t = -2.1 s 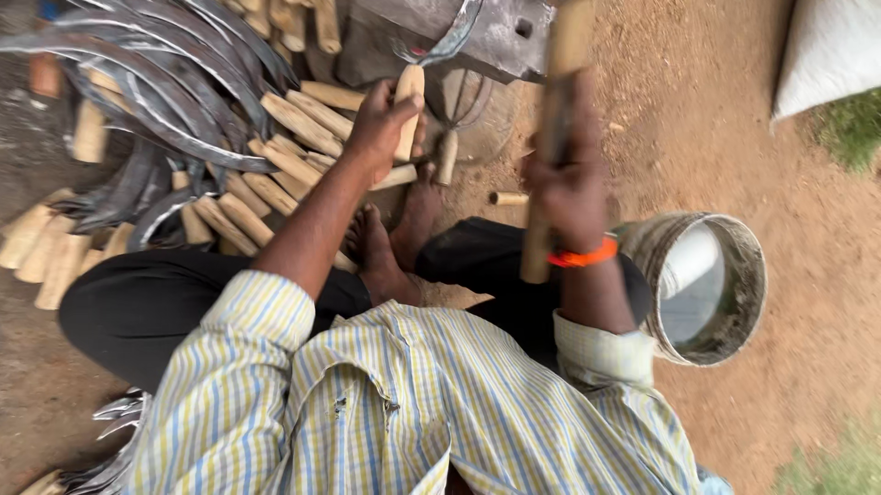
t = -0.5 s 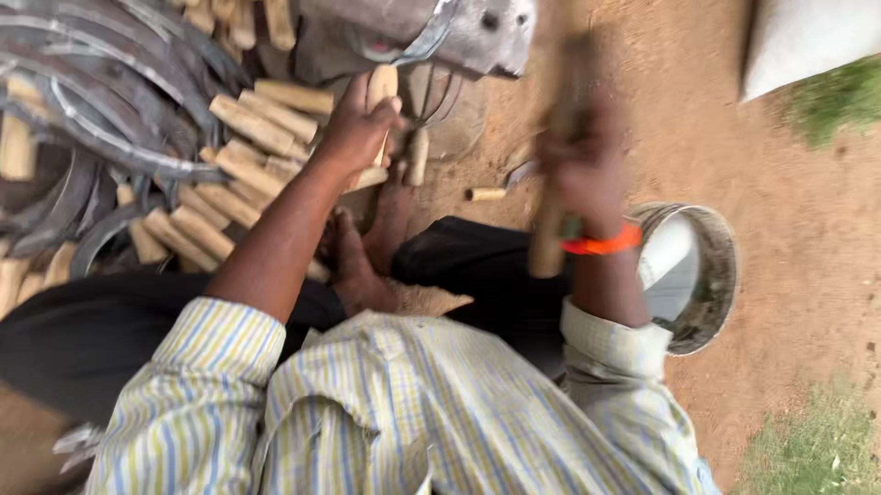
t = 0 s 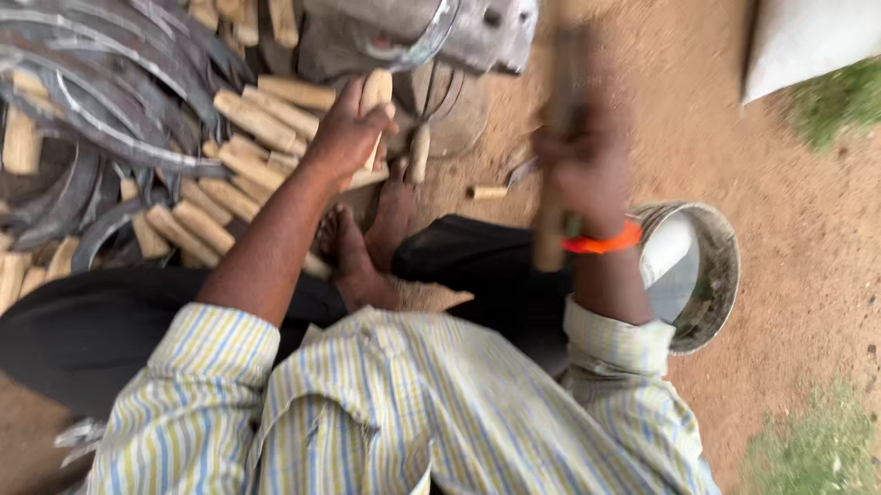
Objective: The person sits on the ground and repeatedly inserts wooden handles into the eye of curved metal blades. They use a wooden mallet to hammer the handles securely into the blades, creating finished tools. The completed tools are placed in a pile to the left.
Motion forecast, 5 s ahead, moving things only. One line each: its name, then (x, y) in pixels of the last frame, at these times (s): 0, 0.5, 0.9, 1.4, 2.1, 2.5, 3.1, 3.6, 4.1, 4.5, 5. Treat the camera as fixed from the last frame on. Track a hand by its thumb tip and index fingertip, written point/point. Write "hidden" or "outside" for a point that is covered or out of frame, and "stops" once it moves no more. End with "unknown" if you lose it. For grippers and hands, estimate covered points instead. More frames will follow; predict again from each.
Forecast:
wooden-handled hammer: (567, 96) (584, 91) (521, 91) (531, 80) (612, 73) (598, 48) (508, 71) (616, 72) (593, 65) (569, 67) (551, 52)
sickle with wooden handle: (407, 62) (404, 70) (411, 72) (406, 93) (397, 137) (398, 156) (392, 165) (326, 63) (292, 64) (303, 68) (334, 58)
left hand: (387, 109)/(383, 84) (383, 118)/(377, 84) (380, 127)/(375, 94) (367, 146)/(364, 118) (342, 190)/(346, 173) (326, 208)/(336, 191) (322, 213)/(335, 199) (284, 151)/(309, 115) (263, 169)/(282, 130) (266, 171)/(289, 132) (290, 159)/(314, 118)
right hand: (539, 143)/(577, 70) (559, 140)/(617, 54) (529, 132)/(554, 49) (527, 129)/(552, 27) (573, 122)/(662, 42) (552, 99)/outside (512, 123)/(525, 22) (568, 138)/(640, 69) (547, 120)/(606, 49) (532, 115)/(579, 40) (528, 116)/(561, 41)

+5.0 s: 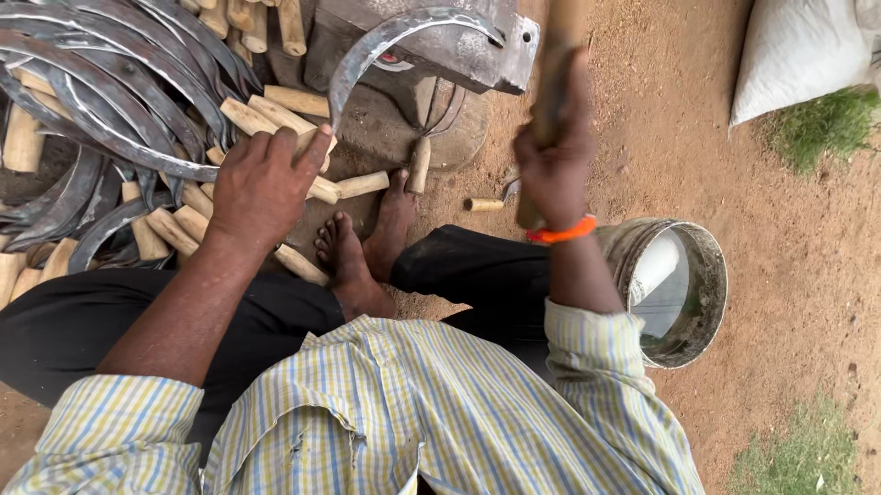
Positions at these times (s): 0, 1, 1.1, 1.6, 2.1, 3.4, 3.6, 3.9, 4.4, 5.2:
wooden-handled hammer: (555, 76) (505, 90) (548, 91) (569, 92) (597, 79) (550, 85) (527, 98) (529, 101) (540, 78) (520, 85)
sickle with wooden handle: (344, 71) (373, 66) (377, 64) (392, 64) (407, 63) (434, 42) (436, 44) (410, 46) (418, 42) (415, 65)
left hand: (296, 168)/(322, 128) (311, 146)/(348, 112) (314, 144)/(351, 111) (326, 138)/(368, 103) (343, 123)/(383, 96) (366, 98)/(411, 69) (383, 106)/(413, 69) (401, 95)/(401, 83) (408, 88)/(407, 82) (398, 115)/(396, 100)
right hand: (531, 134)/(566, 66) (512, 146)/(535, 60) (529, 145)/(567, 65) (539, 145)/(590, 67) (548, 137)/(617, 68) (526, 151)/(562, 82) (508, 169)/(533, 92) (520, 163)/(541, 86) (519, 139)/(550, 59) (505, 148)/(525, 66)

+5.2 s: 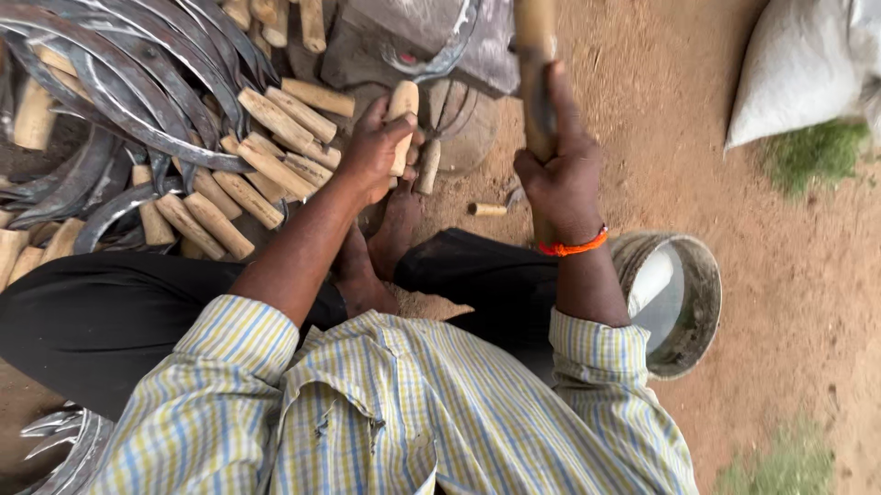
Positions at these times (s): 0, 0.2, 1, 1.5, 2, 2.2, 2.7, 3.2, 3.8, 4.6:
wooden-handled hammer: (538, 94) (525, 96) (549, 88) (556, 84) (531, 86) (568, 88) (517, 111) (494, 114) (511, 99) (522, 89)
sickle with wooden handle: (434, 69) (435, 75) (425, 106) (427, 116) (423, 121) (424, 119) (437, 80) (412, 53) (402, 115) (408, 136)
left hand: (414, 116)/(412, 102) (410, 126)/(407, 106) (382, 159)/(381, 136) (386, 167)/(388, 147) (376, 174)/(378, 149) (383, 167)/(385, 144) (403, 134)/(401, 113) (405, 143)/(384, 82) (373, 179)/(375, 148) (370, 203)/(375, 176)
right hand: (519, 154)/(546, 75) (525, 158)/(555, 77) (528, 141)/(557, 62) (536, 151)/(564, 70) (536, 140)/(551, 52) (549, 147)/(584, 68) (514, 176)/(526, 104) (482, 171)/(514, 101) (497, 156)/(540, 79) (500, 156)/(534, 65)

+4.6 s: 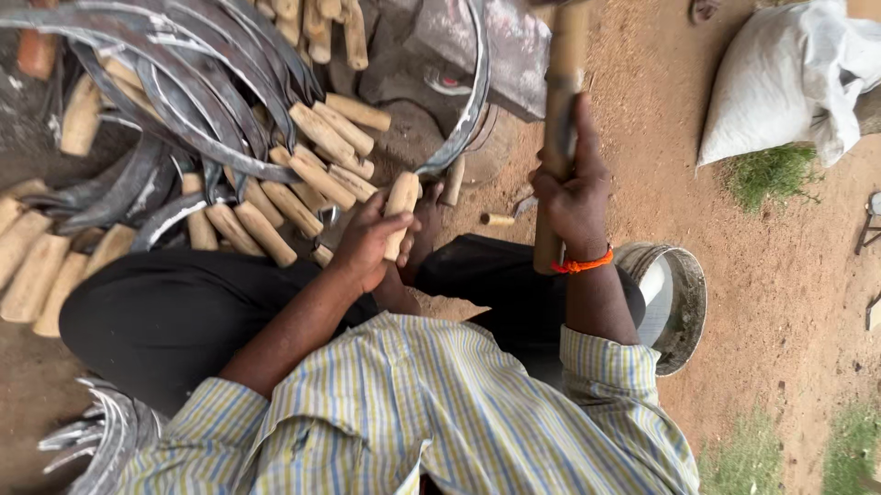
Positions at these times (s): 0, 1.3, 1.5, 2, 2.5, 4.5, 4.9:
wooden-handled hammer: (560, 117) (526, 140) (580, 133) (529, 133) (514, 131) hidden (537, 154)
sickle with wooden handle: (445, 153) (447, 89) (400, 99) (394, 81) (328, 8) hidden hidden
left hand: (409, 214)/(408, 188) (412, 173)/(406, 122) (366, 204)/(383, 154) (367, 176)/(362, 126) (340, 129)/(303, 70) unknown
right hand: (534, 175)/(574, 96) (513, 199)/(541, 134) (549, 190)/(604, 130) (512, 195)/(545, 128) (500, 171)/(536, 121) (563, 243)/(583, 201) (597, 220)/(621, 186)

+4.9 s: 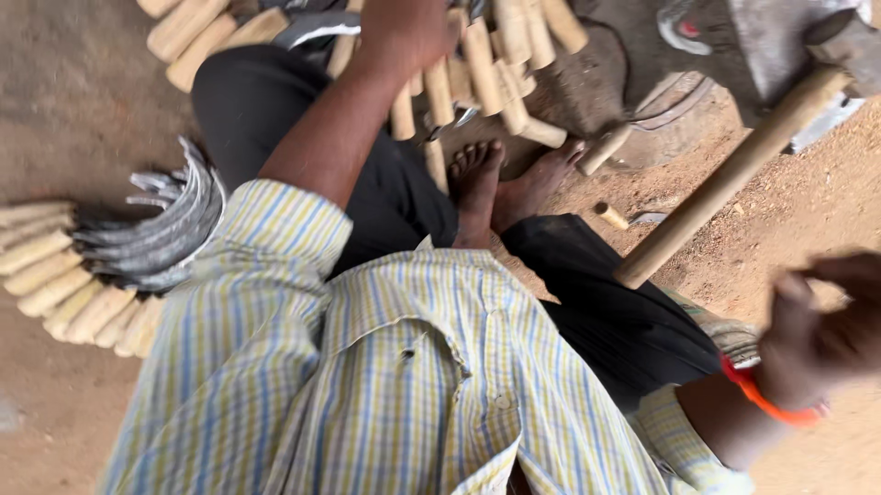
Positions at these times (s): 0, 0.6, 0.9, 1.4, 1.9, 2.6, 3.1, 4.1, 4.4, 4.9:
wooden-handled hammer: (750, 162) (750, 162) (750, 162) (734, 154) (862, 196) (804, 152) (817, 166) outside outside (834, 188)
sickle with wooden handle: hidden (465, 31) outside outside (589, 43) (649, 36) (663, 29) (764, 19) (772, 15) (701, 46)
left hand: (464, 28)/outside (482, 6)/outside outside outside (666, 53)/(674, 4) (654, 37)/(660, 10) (671, 46)/(674, 2) (795, 19)/outside (789, 16)/outside outside
right hand: (767, 276)/(831, 256) (695, 210)/(738, 192) (688, 192)/(744, 169) (671, 152)/(721, 121) (729, 204)/(866, 201) (693, 190)/(816, 124) (701, 184)/(824, 133) outside (821, 212)/outside (720, 204)/(845, 153)

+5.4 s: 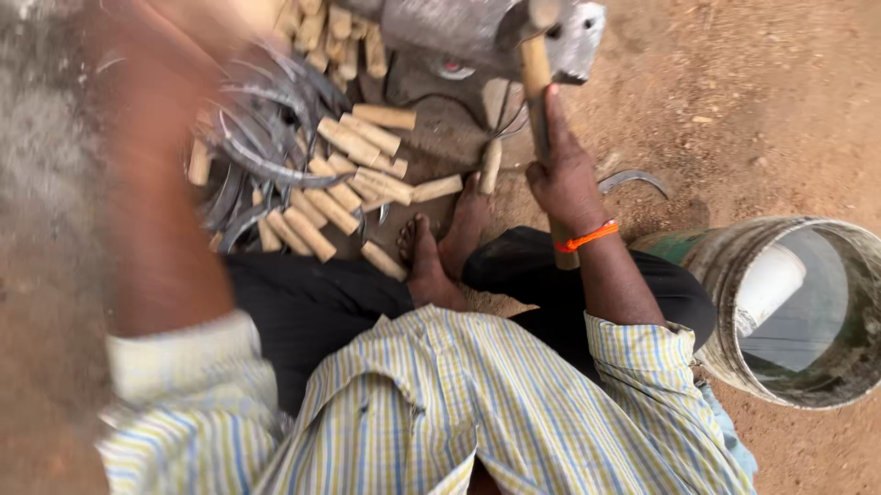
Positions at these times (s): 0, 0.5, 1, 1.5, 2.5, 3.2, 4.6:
wooden-handled hammer: (542, 117) (546, 116) (561, 119) (564, 94) (619, 97) (680, 64) (593, 72)
sickle with wooden handle: (220, 28) (445, 94) (440, 99) (417, 114) (477, 69) (493, 58) (474, 73)
left hand: (262, 37)/outside (441, 170)/(427, 136) (433, 179)/(412, 135) (397, 206)/(400, 172) (427, 139)/(445, 102) (444, 128)/(464, 90) (427, 148)/(445, 114)
right hand: (537, 167)/(557, 86) (533, 168)/(564, 88) (552, 164)/(582, 81) (553, 125)/(561, 39) (608, 144)/(639, 45) (600, 117)/(619, 51) (582, 127)/(586, 39)

